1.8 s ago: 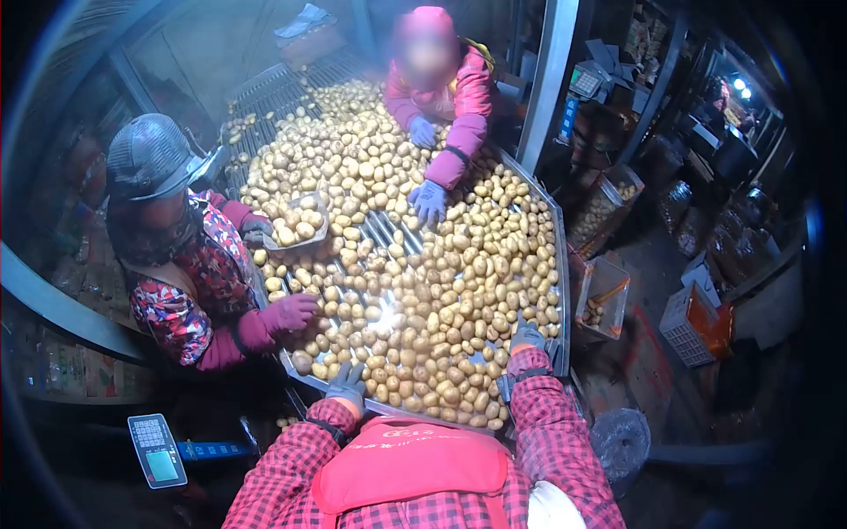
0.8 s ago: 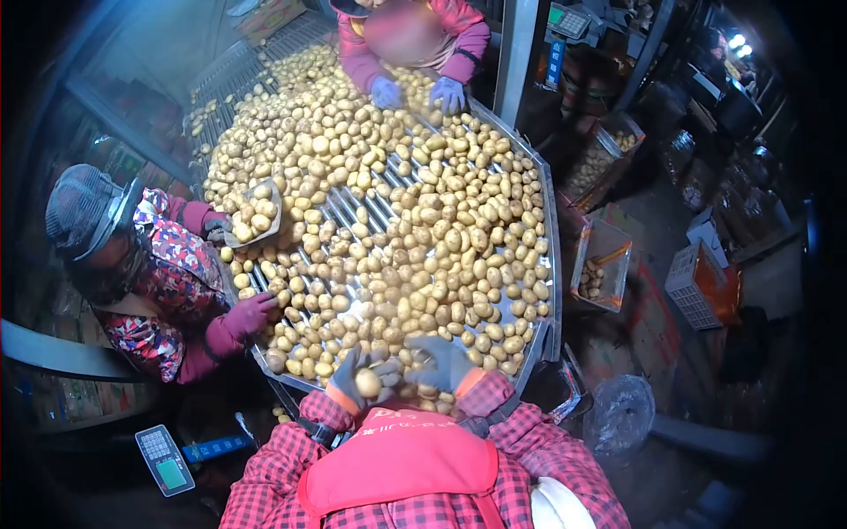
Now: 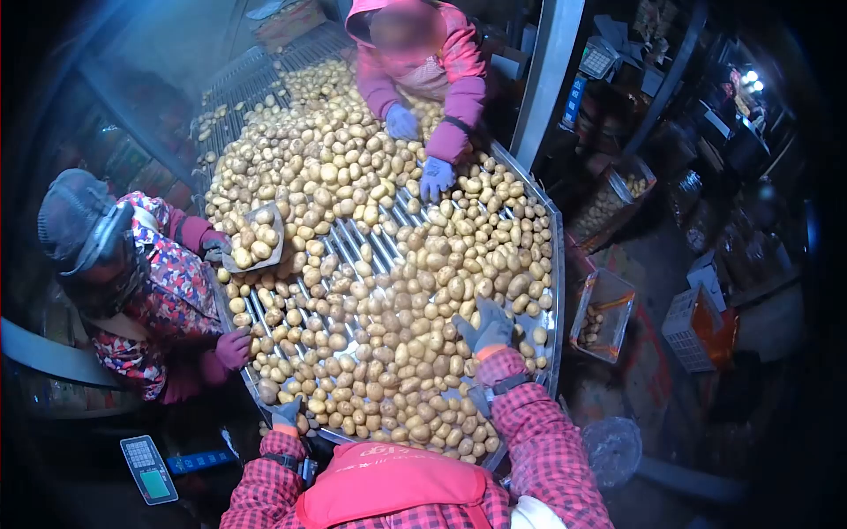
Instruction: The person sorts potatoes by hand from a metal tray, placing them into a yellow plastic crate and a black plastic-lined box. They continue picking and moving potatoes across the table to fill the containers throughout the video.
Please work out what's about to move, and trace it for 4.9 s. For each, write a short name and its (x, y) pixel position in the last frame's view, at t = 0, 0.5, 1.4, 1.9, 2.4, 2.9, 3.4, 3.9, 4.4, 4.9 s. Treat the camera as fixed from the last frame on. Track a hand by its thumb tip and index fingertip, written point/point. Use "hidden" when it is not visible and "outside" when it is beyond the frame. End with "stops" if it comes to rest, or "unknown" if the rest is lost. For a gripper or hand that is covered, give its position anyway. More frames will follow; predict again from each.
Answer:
metal gate bar: (498, 455) (498, 455) (498, 455) (515, 433) (536, 411) (562, 224) (558, 272) (551, 311) stops
right hand: (463, 319)/(485, 296) (481, 263)/(507, 244) (510, 324)/(535, 310) (526, 401)/(530, 401) (537, 407)/(540, 411) (555, 235)/(571, 231) (542, 302)/(552, 308) (530, 328)/(544, 316) (441, 412)/(440, 380) (467, 393)/(476, 364)

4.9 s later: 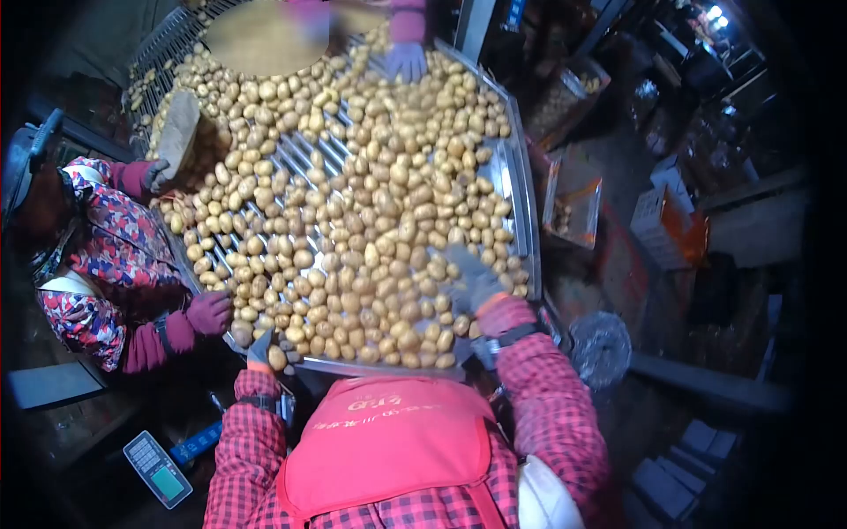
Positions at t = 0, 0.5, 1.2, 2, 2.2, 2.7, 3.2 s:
oval yellow potato: (277, 357) (277, 359) (285, 399) (267, 480) (292, 479) (326, 499) (344, 487)
left hand: (269, 328)/(280, 334) (268, 329)/(281, 334) (298, 403)/(283, 380) (249, 474)/(256, 473) (280, 473)/(286, 473) (314, 493)/(320, 493) (339, 485)/(344, 484)
right hand: (448, 283)/(452, 249) (543, 340)/(544, 337) (332, 378)/(318, 348) (357, 372)/(321, 351) (352, 369)/(322, 350) (348, 366)/(324, 345) (351, 362)/(326, 344)

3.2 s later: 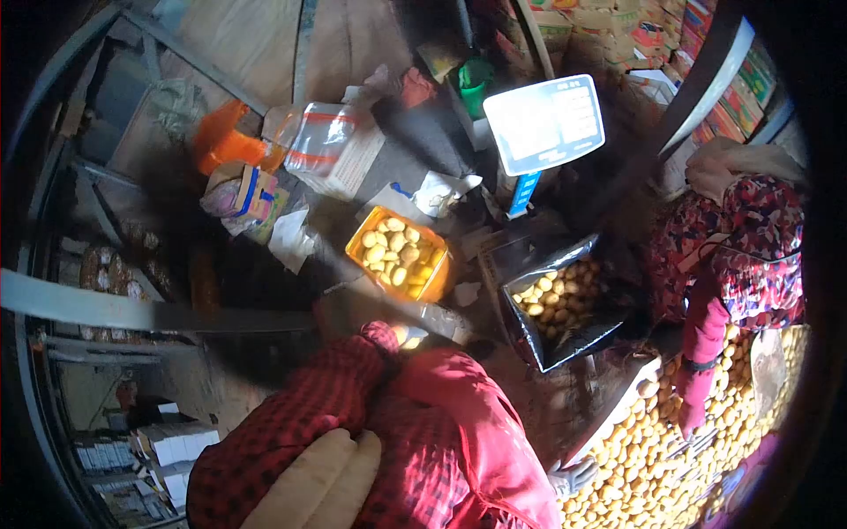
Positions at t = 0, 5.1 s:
left hand: (416, 338)/(414, 340) (428, 246)/(427, 241)

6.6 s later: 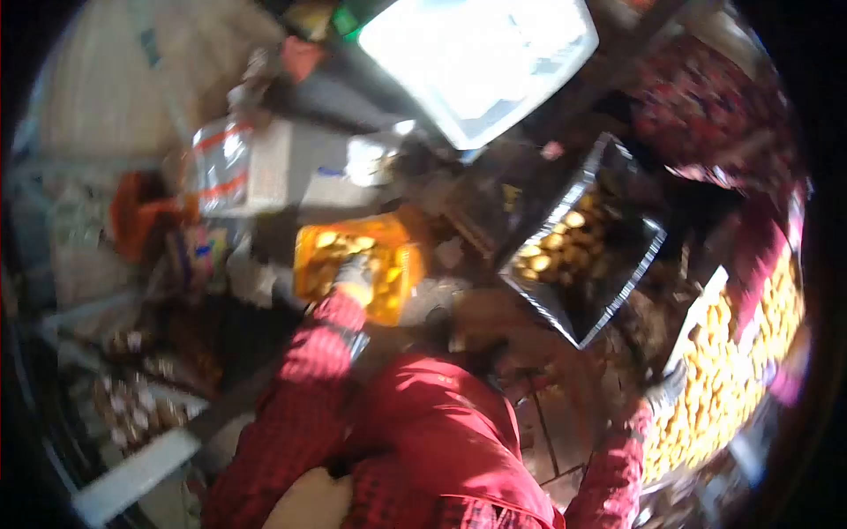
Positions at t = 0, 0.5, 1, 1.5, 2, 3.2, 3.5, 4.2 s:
right hand: (658, 367)/(682, 358) (650, 371)/(685, 363) (657, 428)/(685, 419) (673, 453)/(676, 463) (644, 457)/(667, 449) (647, 454)/(665, 449) (669, 471)/(674, 473) (630, 470)/(646, 463)

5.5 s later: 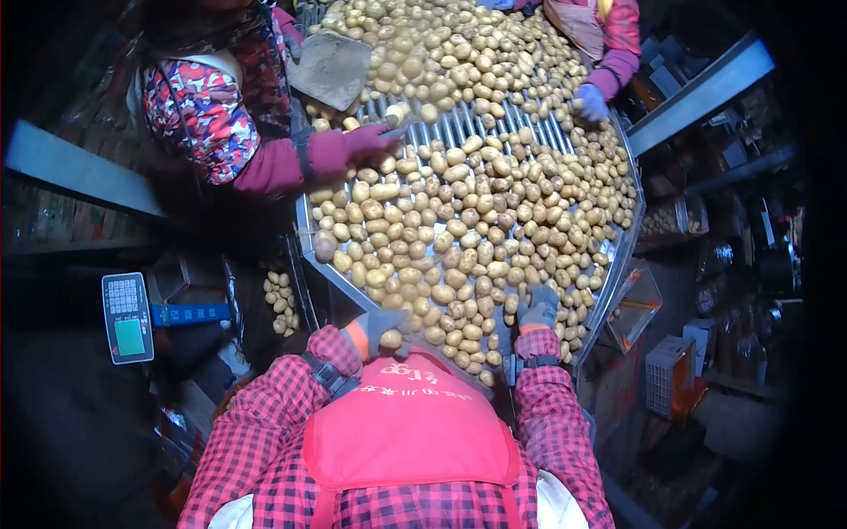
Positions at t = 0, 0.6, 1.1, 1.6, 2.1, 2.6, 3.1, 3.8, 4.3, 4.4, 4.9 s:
handful of four potatoes: (390, 340) (387, 337) (402, 337) (404, 342) (284, 320) hidden hidden hidden hidden hidden hidden
pair of yellow potatoes: hidden hidden hidden hidden hidden hidden (388, 334) (272, 328) hidden hidden hidden
left hand: (404, 324)/(413, 324) (400, 342)/(410, 318) (402, 308)/(424, 319) (411, 335)/(431, 324) (270, 322)/(277, 319) (351, 286)/(369, 287) (403, 346)/(400, 315) (279, 320)/(278, 316) (292, 312)/(300, 311) stops
right hand: (517, 294)/(529, 285) (456, 315)/(454, 302) (455, 272)/(462, 251) (440, 305)/(440, 285) (478, 277)/(480, 261) (443, 257)/(444, 238) (523, 287)/(554, 272) (501, 321)/(536, 308) (491, 313)/(516, 290) (459, 310)/(477, 287) (463, 300)/(472, 278)

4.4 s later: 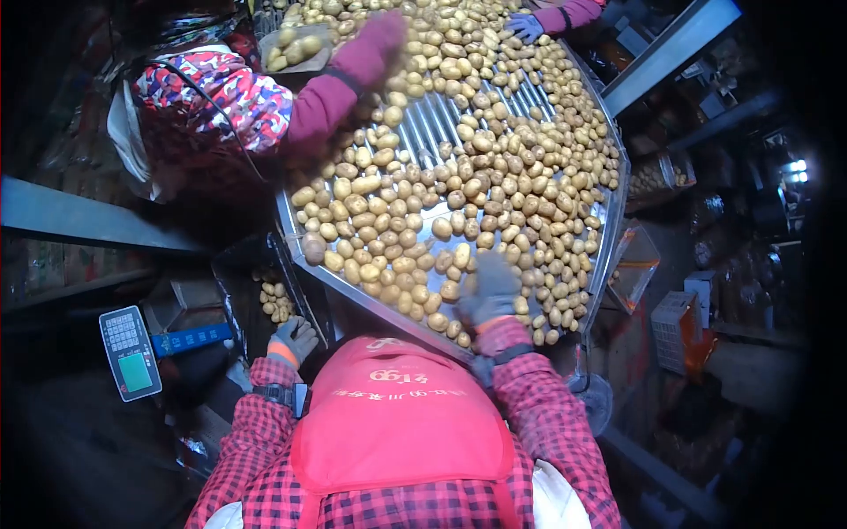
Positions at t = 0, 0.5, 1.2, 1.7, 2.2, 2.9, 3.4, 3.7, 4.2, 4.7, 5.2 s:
handful of three potatoes: hidden hidden hidden hidden (379, 354) (334, 348) hidden hidden hidden hidden hidden
small dark-spotted potato: hidden hidden hidden hidden hidden hidden (450, 307) (499, 304) hidden hidden hidden
left hand: (291, 319)/(299, 318) (294, 320)/(304, 317) (320, 319)/(333, 317) (392, 302)/(411, 313) (395, 368)/(403, 340) (324, 319)/(344, 326) (326, 298)/(330, 300) (356, 277)/(359, 276) (356, 276)/(355, 282) (355, 270)/(358, 277) (359, 265)/(361, 275)
right hand: (458, 292)/(473, 266) (461, 282)/(467, 259) (501, 301)/(512, 286) (466, 302)/(474, 293) (473, 288)/(476, 278) (425, 314)/(434, 301) (447, 319)/(447, 291) (495, 308)/(498, 303) (581, 251)/(594, 245) (533, 234)/(547, 220) (518, 259)/(525, 246)

